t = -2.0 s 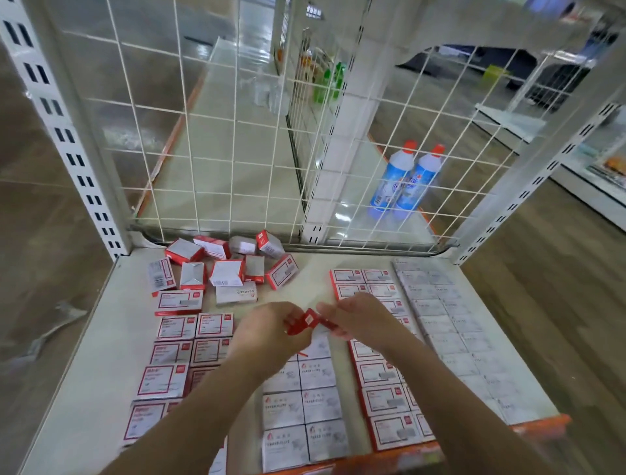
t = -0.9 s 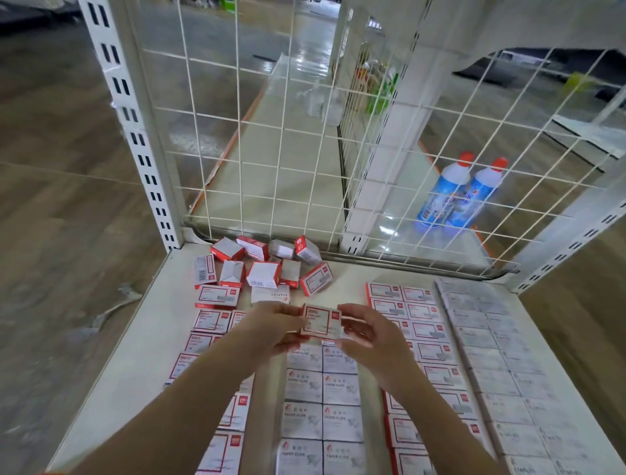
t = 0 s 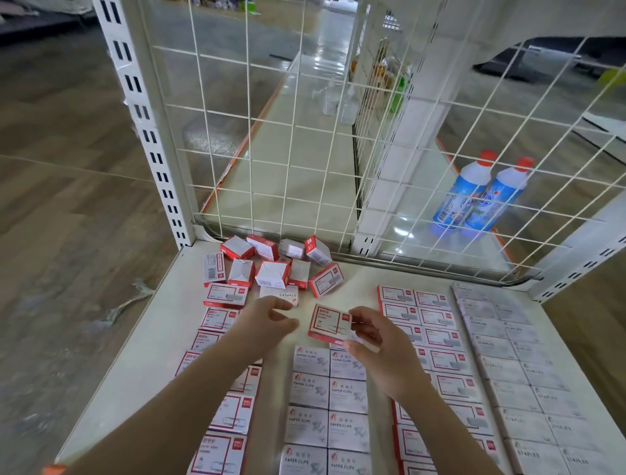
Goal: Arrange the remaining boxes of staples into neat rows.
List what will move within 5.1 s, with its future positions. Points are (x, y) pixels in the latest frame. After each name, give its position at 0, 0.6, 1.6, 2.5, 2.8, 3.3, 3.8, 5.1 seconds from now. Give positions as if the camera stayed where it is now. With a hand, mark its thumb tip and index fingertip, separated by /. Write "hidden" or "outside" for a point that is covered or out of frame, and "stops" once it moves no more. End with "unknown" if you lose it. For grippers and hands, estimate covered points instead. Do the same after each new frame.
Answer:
red and white paper clip box: (332, 324) (270, 294) (226, 297) stops
red and white staple box: (226, 295) (226, 295) (226, 295) (226, 295) (226, 295) (189, 293) (182, 285) (301, 318)
left hand: (298, 320)/(293, 305) (217, 314)/(215, 300) (207, 310)/(205, 295) (216, 310)/(219, 294) (178, 314)/(176, 299) (167, 318)/(165, 309) (151, 316)/(149, 311) (278, 324)/(280, 314)
right hand: (343, 341)/(344, 313) (267, 296)/(274, 280) (230, 299)/(230, 286) (232, 300)/(232, 286) (220, 291)/(223, 277) (191, 295)/(203, 279) (189, 282)/(193, 262) (315, 321)/(308, 289)

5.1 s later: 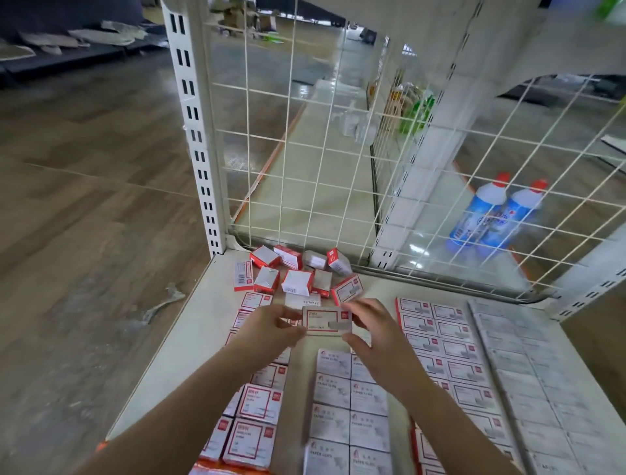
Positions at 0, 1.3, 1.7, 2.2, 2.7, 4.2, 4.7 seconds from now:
red and white staple box: (327, 321) (426, 306) (422, 290) (411, 292) stops
left hand: (306, 325)/(308, 317) (373, 338)/(370, 320) (374, 337)/(366, 331) (375, 343)/(365, 332) (376, 347)/(366, 333) (298, 334)/(293, 331) (299, 332)/(295, 317)
right hand: (340, 324)/(334, 294) (442, 310)/(437, 297) (434, 289)/(432, 281) (424, 296)/(417, 293) (418, 298)/(415, 295) (352, 295)/(345, 285) (350, 297)/(356, 294)

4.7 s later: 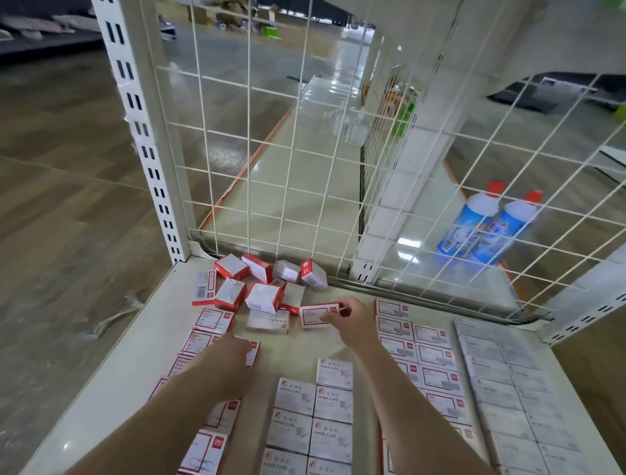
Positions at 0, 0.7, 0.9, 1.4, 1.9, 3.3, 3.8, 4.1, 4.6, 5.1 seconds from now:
red and white staple box: (320, 314) (318, 352) (312, 359) (307, 362) (324, 363) (443, 315) (429, 316) (422, 315) (421, 315) (427, 317)
left hand: (257, 358)/(256, 338) (293, 352)/(298, 355) (288, 353)/(289, 365) (283, 358)/(286, 358) (298, 367)/(302, 353) (400, 386)/(396, 364) (407, 394)/(400, 366) (407, 395)/(402, 363) (409, 394)/(403, 363) (388, 374)/(384, 350)
right hand: (323, 314)/(329, 311) (330, 337)/(326, 344) (327, 342)/(321, 348) (321, 381)/(321, 341) (340, 381)/(338, 341) (452, 322)/(447, 320) (431, 329)/(433, 325) (435, 324)/(431, 316) (426, 329)/(419, 315) (438, 340)/(431, 315)

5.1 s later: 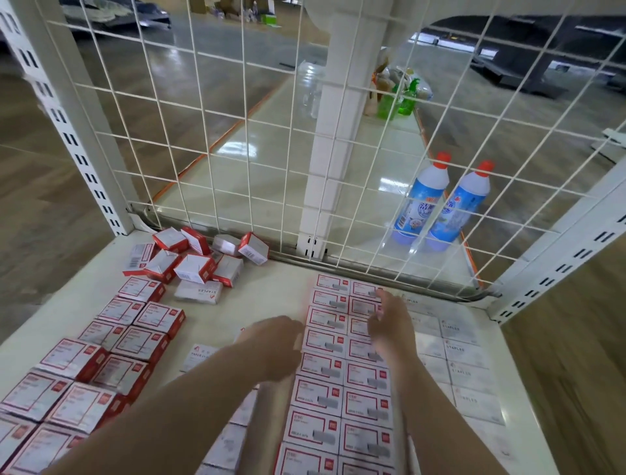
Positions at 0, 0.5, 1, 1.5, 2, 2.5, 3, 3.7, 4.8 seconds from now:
red and white paper clip box: (195, 268) (195, 268) (195, 268) (195, 273) (171, 299) (162, 315) (174, 301) (192, 298) (210, 290)
left hand: (304, 342)/(309, 321) (175, 313)/(182, 305) (143, 313)/(149, 302) (136, 303)/(147, 279) (155, 299)/(161, 284) (153, 296)/(146, 314) (154, 309)/(157, 300) (135, 297)/(147, 281) (135, 304)/(150, 286)
right hand: (374, 314)/(371, 290) (279, 299)/(277, 279) (194, 276)/(205, 260) (195, 273)/(203, 264) (183, 285)/(173, 294) (163, 325)/(172, 290) (170, 311)/(183, 279) (190, 310)/(198, 282) (205, 298)/(211, 282)

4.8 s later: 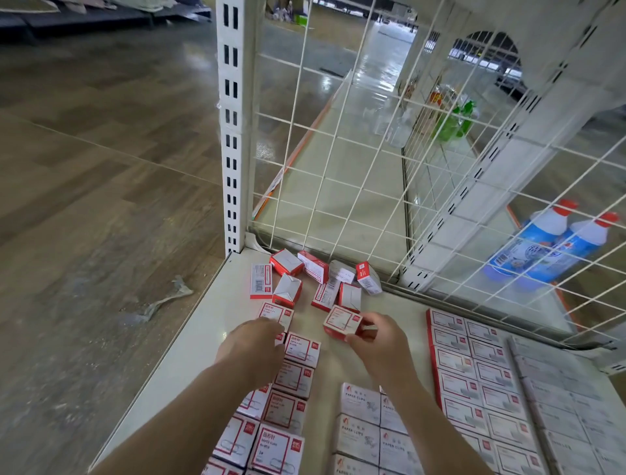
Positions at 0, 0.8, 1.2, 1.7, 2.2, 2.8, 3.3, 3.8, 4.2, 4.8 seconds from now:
red and white paper clip box: (342, 322) (308, 325) stops
red and white paper clip box: (349, 298) (349, 298) (349, 298) (349, 298) (350, 297) (355, 322) (357, 347) (353, 329) (358, 333) (346, 339)
left hand: (286, 336)/(288, 315) (278, 331)/(275, 304) (280, 334)/(276, 304) (308, 338)/(308, 310) (309, 347)/(307, 320) (318, 344)/(321, 302) (345, 343)/(344, 326) (337, 328)/(337, 341) (343, 334)/(342, 335) (334, 315)/(331, 321)
right hand: (345, 333)/(347, 316) (315, 330)/(314, 311) (316, 332)/(309, 313) (354, 314)/(354, 303) (338, 302)/(354, 307) (370, 319)/(365, 314) (373, 326)/(364, 343) (367, 346)/(364, 325) (371, 335)/(369, 326) (342, 355)/(349, 332)

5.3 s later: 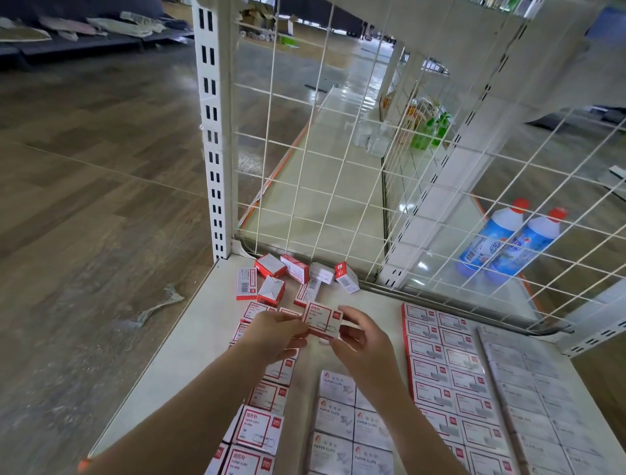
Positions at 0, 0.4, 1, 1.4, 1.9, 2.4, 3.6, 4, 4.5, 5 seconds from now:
red and white paper clip box: (322, 320) (323, 324) (306, 295) (290, 291) (265, 291) stops
left hand: (306, 323)/(311, 325) (309, 327)/(313, 322) (254, 315)/(250, 296) (257, 325)/(260, 322) (251, 324)/(260, 317) (251, 323)/(260, 318) (264, 335)/(270, 308) (264, 335)/(271, 307) (261, 331)/(268, 304) (253, 325)/(254, 308)
right hand: (325, 337)/(333, 305) (329, 340)/(334, 308) (310, 305)/(311, 289) (297, 294)/(298, 287) (272, 294)/(272, 298) (273, 298)/(266, 288) (291, 317)/(284, 302) (289, 316)/(282, 307) (289, 316)/(279, 305) (291, 315)/(278, 302)

